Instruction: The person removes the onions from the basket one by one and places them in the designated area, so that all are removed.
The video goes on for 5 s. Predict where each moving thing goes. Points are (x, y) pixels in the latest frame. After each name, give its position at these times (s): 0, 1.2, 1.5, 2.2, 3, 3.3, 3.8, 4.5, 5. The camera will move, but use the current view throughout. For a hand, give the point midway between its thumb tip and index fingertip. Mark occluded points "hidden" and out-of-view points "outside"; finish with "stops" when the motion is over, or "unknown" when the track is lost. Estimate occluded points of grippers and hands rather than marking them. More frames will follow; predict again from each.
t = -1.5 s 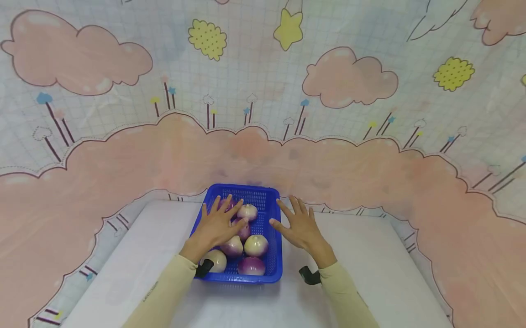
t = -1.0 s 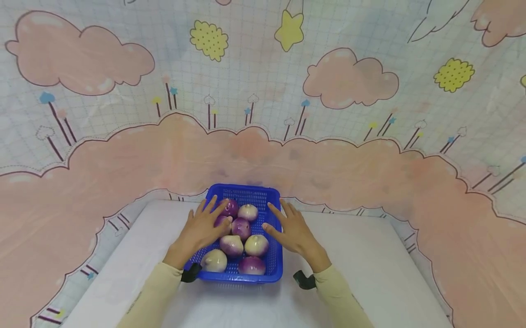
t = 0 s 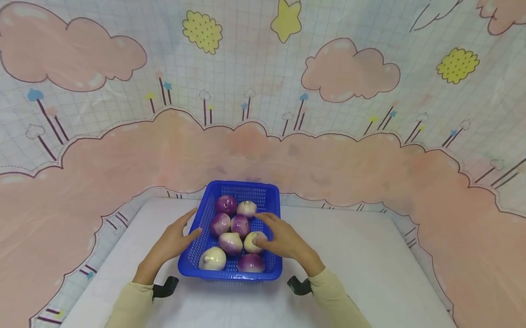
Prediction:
purple and white onion: (251, 263) (251, 263) (248, 263) (247, 262) (250, 251) (254, 243) (266, 230) (294, 210) (301, 209)
left hand: (193, 219) (188, 234) stops
right hand: (249, 227) (235, 255) (236, 260) (236, 264) (240, 250) (244, 242) (258, 229) (287, 207) (295, 206)

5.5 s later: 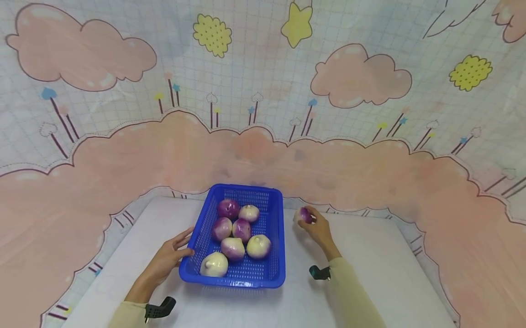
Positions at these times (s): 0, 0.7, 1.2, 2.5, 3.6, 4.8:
right hand: (296, 214) (293, 217) (293, 217) (292, 205) (252, 234) (247, 252)

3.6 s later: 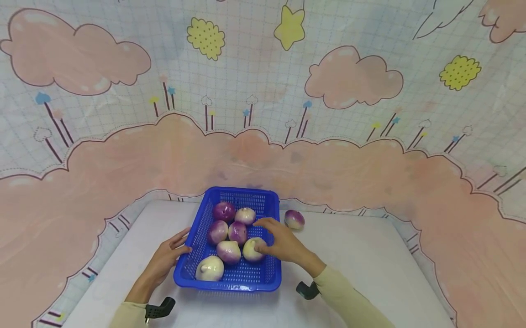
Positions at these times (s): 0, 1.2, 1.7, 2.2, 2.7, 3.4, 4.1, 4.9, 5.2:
cream onion with purple patch: (255, 250) (253, 252) (252, 253) (251, 254) (250, 247) (259, 235) (278, 229) (301, 226) (307, 226)
right hand: (249, 236) (244, 254) (244, 256) (243, 255) (243, 249) (251, 238) (270, 231) (294, 228) (301, 227)

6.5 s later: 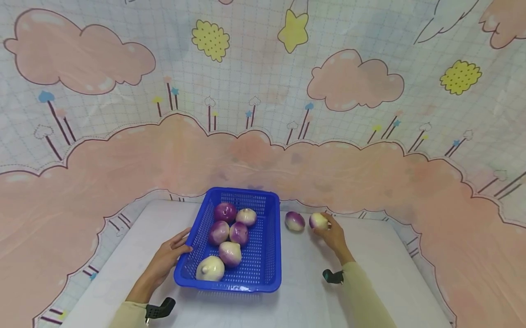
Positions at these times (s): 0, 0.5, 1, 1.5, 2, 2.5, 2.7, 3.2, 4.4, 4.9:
right hand: (313, 221) (312, 223) (311, 223) (315, 220) (314, 221) (301, 226) (293, 229) (275, 234) (231, 245) (226, 249)

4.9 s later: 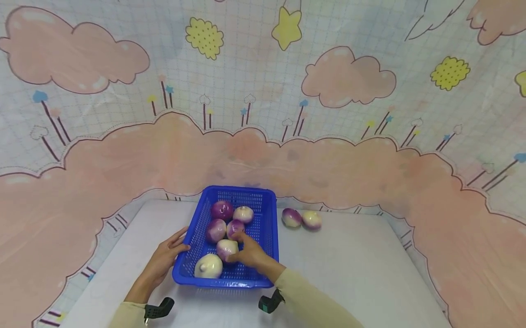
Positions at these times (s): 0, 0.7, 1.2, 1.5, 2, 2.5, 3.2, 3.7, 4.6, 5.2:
pale pink and white onion: (228, 251) (228, 251) (228, 245) (228, 240) (237, 233) (251, 228) (276, 223) (297, 216) (324, 218) (331, 221)
right hand: (224, 247) (224, 250) (224, 245) (225, 241) (234, 232) (251, 228) (275, 223) (295, 219) (320, 221) (327, 222)

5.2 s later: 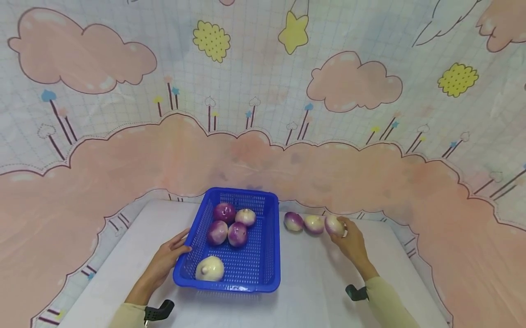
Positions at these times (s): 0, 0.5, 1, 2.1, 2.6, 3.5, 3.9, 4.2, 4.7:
right hand: (329, 227) (331, 226) (328, 223) (332, 225) (327, 223) (307, 222) (289, 227) (277, 231) (254, 240)

